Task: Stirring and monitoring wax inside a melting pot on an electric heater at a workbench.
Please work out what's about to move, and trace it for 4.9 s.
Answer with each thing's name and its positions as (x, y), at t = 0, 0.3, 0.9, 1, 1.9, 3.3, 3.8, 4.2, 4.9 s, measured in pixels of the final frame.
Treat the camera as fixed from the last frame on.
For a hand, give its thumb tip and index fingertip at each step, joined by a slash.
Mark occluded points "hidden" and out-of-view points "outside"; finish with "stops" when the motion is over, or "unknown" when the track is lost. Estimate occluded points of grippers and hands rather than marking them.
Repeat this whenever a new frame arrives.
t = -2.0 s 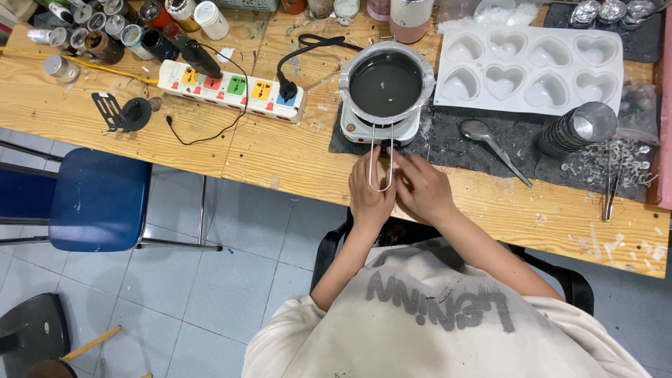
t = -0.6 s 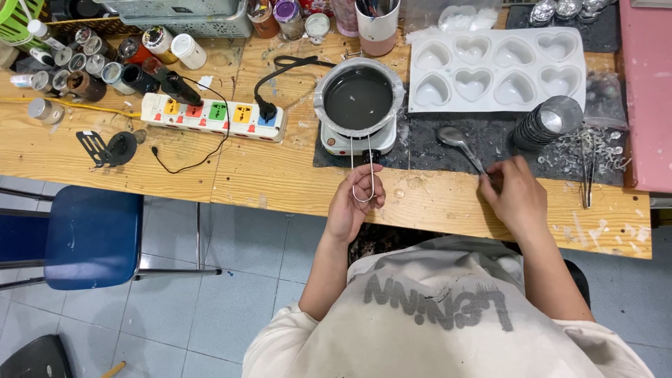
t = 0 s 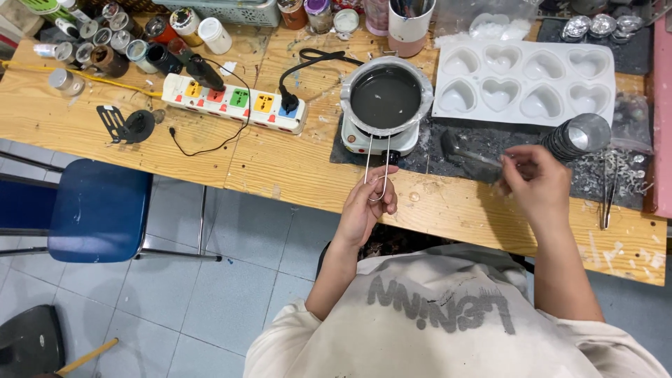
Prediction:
metal spoon: (472, 156) (484, 152) (416, 87) (421, 93) (421, 95) (385, 73) (364, 71) (356, 105) (405, 89)
left hand: (373, 177)/(395, 171) (373, 177)/(397, 171) (378, 180)/(399, 173) (378, 179)/(399, 173) (380, 178)/(401, 173) (383, 171)/(389, 156) (382, 172)/(389, 152) (382, 172)/(389, 154) (380, 170)/(387, 161)
right hand: (502, 161)/(505, 156) (506, 144)/(508, 138) (437, 81)/(431, 82) (433, 79)/(429, 83) (442, 74)/(435, 82) (391, 43)/(400, 50) (358, 31)/(367, 37) (354, 84)/(350, 81) (417, 68)/(423, 64)

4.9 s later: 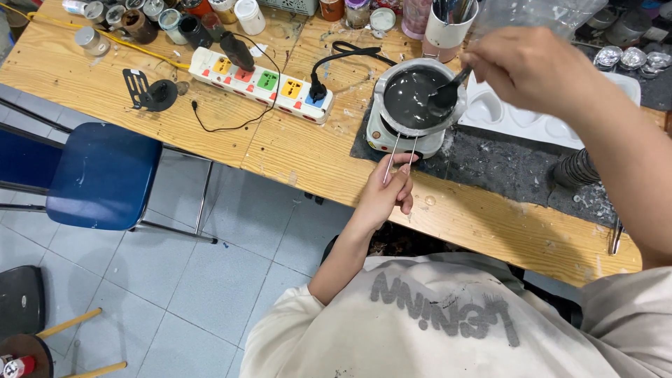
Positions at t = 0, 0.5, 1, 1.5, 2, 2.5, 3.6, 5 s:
metal spoon: (455, 85) (450, 102) (445, 88) (445, 92) (455, 93) (457, 81) (448, 95) (459, 77)
left hand: (408, 167)/(416, 158) (416, 167)/(423, 157) (416, 167)/(424, 157) (418, 168)/(425, 156) stops
right hand: (468, 67)/(474, 63) (469, 77)/(468, 79) (470, 66)/(461, 75) (470, 70)/(463, 77) (478, 70)/(467, 80) (484, 70)/(477, 74) (481, 75)/(467, 82) (507, 66)/(496, 71)

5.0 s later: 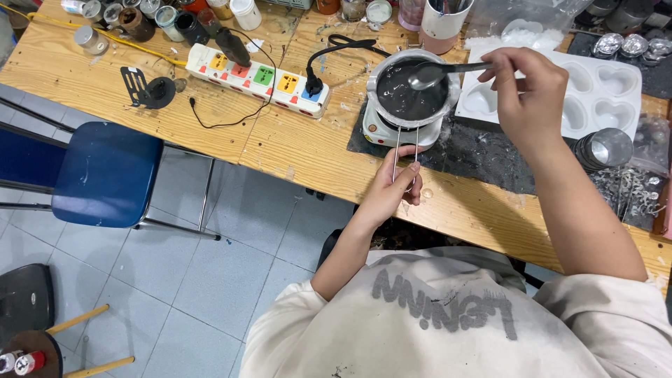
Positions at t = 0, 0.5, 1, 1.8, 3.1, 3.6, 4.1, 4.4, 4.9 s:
metal spoon: (452, 69) (442, 95) (447, 73) (450, 77) (434, 106) (452, 92) (441, 89) (457, 68) (450, 95)
right hand: (500, 56)/(489, 62) (475, 71)/(463, 81) (477, 68)/(470, 69) (482, 74)/(473, 74) (467, 133)/(457, 121) (484, 112)/(480, 107) (495, 68)/(481, 74) (513, 66)/(500, 66) (479, 76)/(470, 81)

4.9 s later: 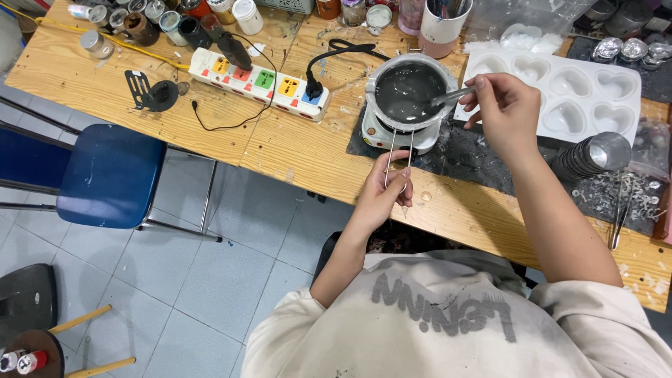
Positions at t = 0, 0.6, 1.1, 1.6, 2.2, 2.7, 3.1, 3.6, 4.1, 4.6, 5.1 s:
metal spoon: (448, 98) (452, 70) (464, 81) (473, 93) (440, 100) (450, 70) (448, 87) (444, 84) (442, 82) (425, 109) (425, 93)
right hand: (477, 79)/(468, 84) (503, 67)/(491, 68) (506, 95)/(499, 97) (525, 104)/(516, 108) (474, 78)/(464, 83) (510, 57)/(497, 60) (476, 76)/(470, 80) (500, 61)/(485, 69) (463, 88)/(463, 87) (442, 108)/(441, 104) (441, 106)/(441, 103)

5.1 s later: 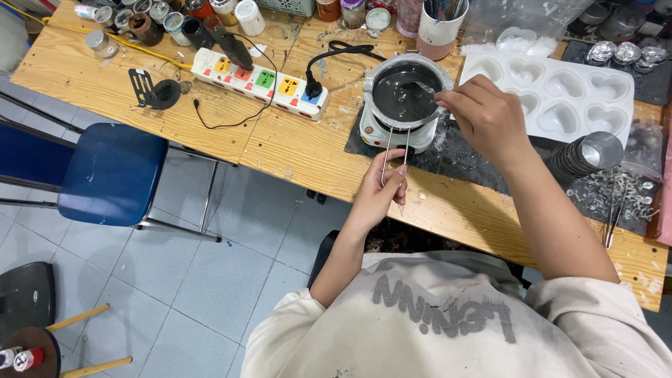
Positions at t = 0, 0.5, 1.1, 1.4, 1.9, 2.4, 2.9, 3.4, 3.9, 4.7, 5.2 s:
metal spoon: (424, 89) (429, 115) (409, 113) (429, 104) (415, 114) (412, 102) (431, 98) (437, 101) (433, 109) (432, 96) (440, 101)
right hand: (440, 102)/(440, 99) (447, 126)/(448, 121) (427, 144)/(424, 131) (448, 135)/(442, 123) (433, 142)/(429, 129) (428, 134)/(422, 120) (445, 133)/(438, 118) (446, 133)/(444, 122) (443, 139)/(438, 126) (444, 131)/(441, 116) (447, 130)/(446, 120)

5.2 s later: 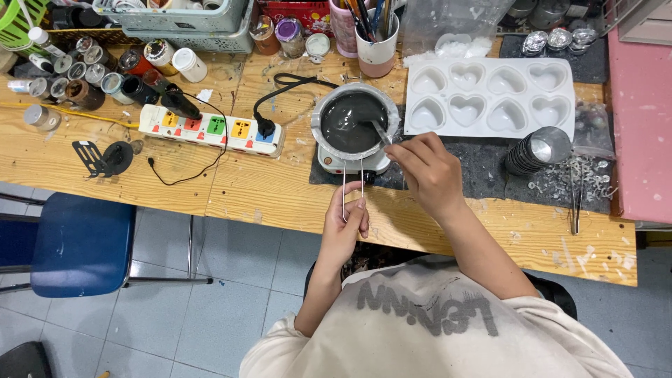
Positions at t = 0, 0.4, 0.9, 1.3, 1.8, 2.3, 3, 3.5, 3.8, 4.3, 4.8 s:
metal spoon: (379, 131) (364, 146) (358, 143) (365, 126) (377, 129) (375, 138) (380, 133) (377, 143) (364, 132) (370, 128) (373, 130)
right hand: (392, 157)/(388, 149) (384, 170)/(380, 160) (378, 172)/(371, 158) (382, 155)/(378, 144) (390, 156)/(386, 146) (390, 160)/(389, 153) (393, 156)/(391, 149) (396, 162)/(391, 156) (388, 163)/(378, 151) (391, 156)/(383, 146) (394, 159)/(385, 148)

